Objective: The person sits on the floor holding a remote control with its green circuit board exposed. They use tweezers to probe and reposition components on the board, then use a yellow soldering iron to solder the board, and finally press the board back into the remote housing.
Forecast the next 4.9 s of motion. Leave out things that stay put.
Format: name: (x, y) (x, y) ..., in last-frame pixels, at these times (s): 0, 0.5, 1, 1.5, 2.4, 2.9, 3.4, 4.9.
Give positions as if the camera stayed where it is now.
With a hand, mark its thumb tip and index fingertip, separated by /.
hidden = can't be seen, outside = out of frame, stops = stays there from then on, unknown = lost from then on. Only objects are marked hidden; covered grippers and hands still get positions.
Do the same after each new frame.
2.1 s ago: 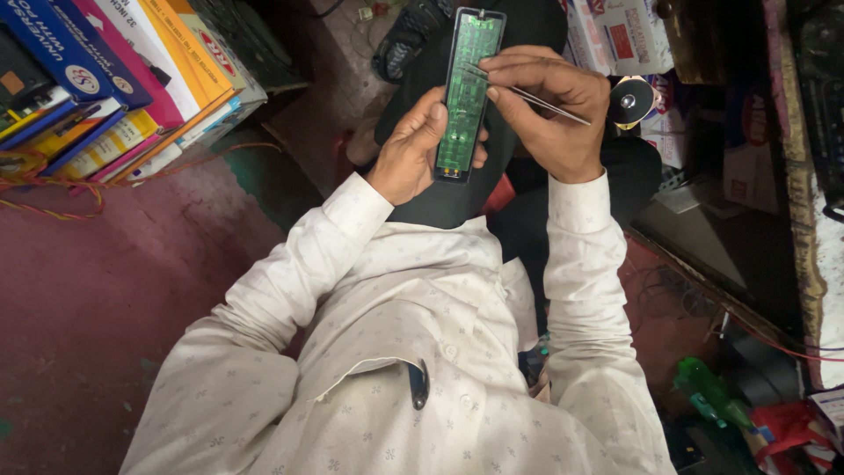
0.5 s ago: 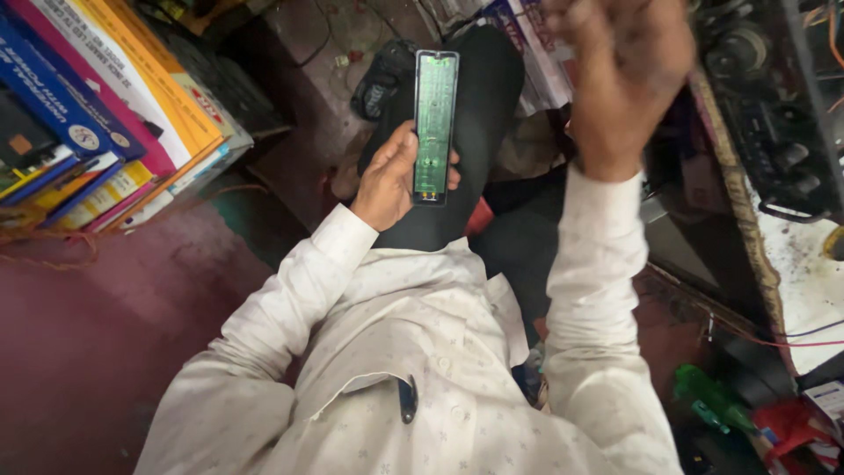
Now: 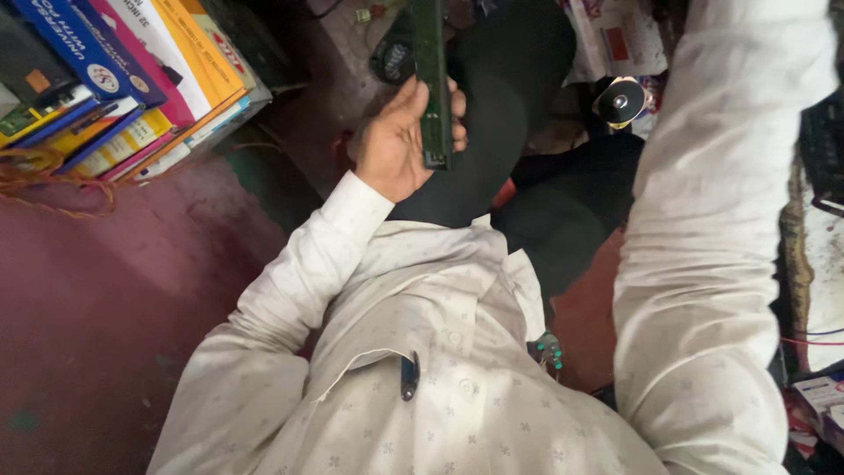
remote control with exposed green circuit board: (431, 79) (425, 69) (436, 82) (442, 82) (433, 92) (436, 83) (435, 80) (456, 64)
dark gray battery cover: hidden (427, 114) (434, 131) (436, 135) hidden hidden hidden hidden
yellow battery: hidden hidden hidden hidden (440, 143) (442, 131) (456, 128) hidden
left hand: (419, 82)/(448, 81) (419, 64)/(434, 70) (438, 79)/(440, 95) (440, 80)/(450, 99) (433, 90)/(441, 102) (436, 80)/(445, 92) (436, 70)/(450, 83) (446, 49)/(464, 49)

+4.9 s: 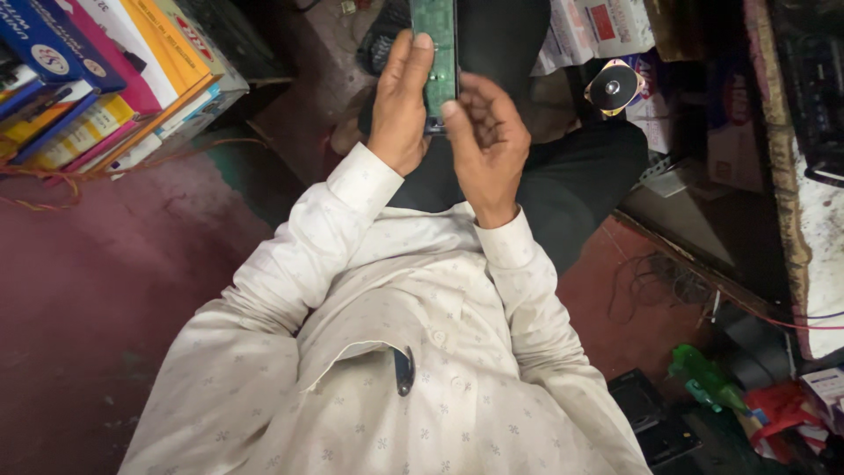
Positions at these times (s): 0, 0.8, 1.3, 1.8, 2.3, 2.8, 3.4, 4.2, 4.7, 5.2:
remote control with exposed green circuit board: (435, 46) (363, 30) (272, 1) outside outside (395, 33) (405, 40) stops
yellow soldering iron: hidden hidden outside (793, 336) (809, 298) (722, 312) (502, 161) (491, 142) stops
dark gray battery cover: hidden hidden (286, 51) (312, 30) (312, 43) (392, 76) (394, 90) stops
left hand: (424, 31)/(443, 31) (375, 27)/outside (280, 5)/outside outside outside (398, 18)/(398, 17) (389, 27)/(418, 5) (390, 32)/(419, 9) stops

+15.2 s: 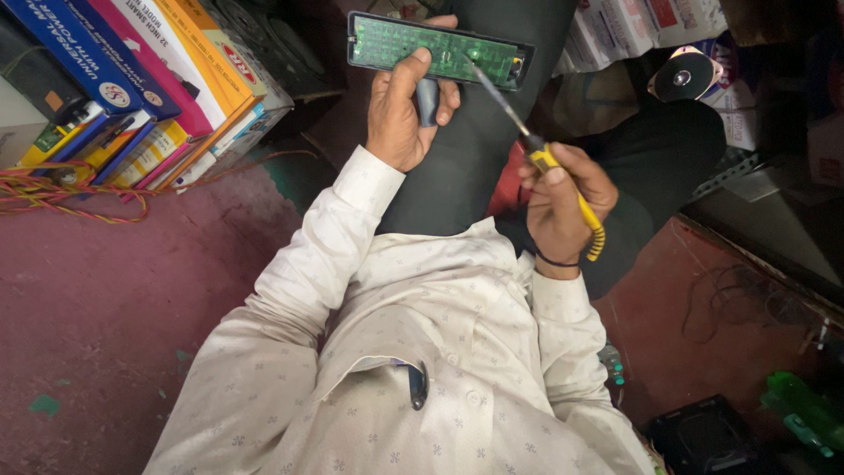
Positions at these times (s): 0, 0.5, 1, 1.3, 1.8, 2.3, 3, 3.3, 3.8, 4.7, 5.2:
remote control with exposed green circuit board: (439, 50) (425, 50) (465, 47) (479, 55) stops
yellow soldering iron: (541, 156) (592, 113) (603, 154) (561, 165) (552, 158) stops
left hand: (423, 48)/(449, 20) (416, 13)/outside (449, 77)/(463, 29) (454, 69)/(469, 27) (447, 64)/(442, 63) (447, 69)/(464, 39) (448, 69)/(469, 32) stops
right hand: (557, 173)/(558, 148) (623, 133)/(607, 105) (630, 165)/(621, 141) (580, 179)/(578, 159) (567, 169)/(567, 154) stops

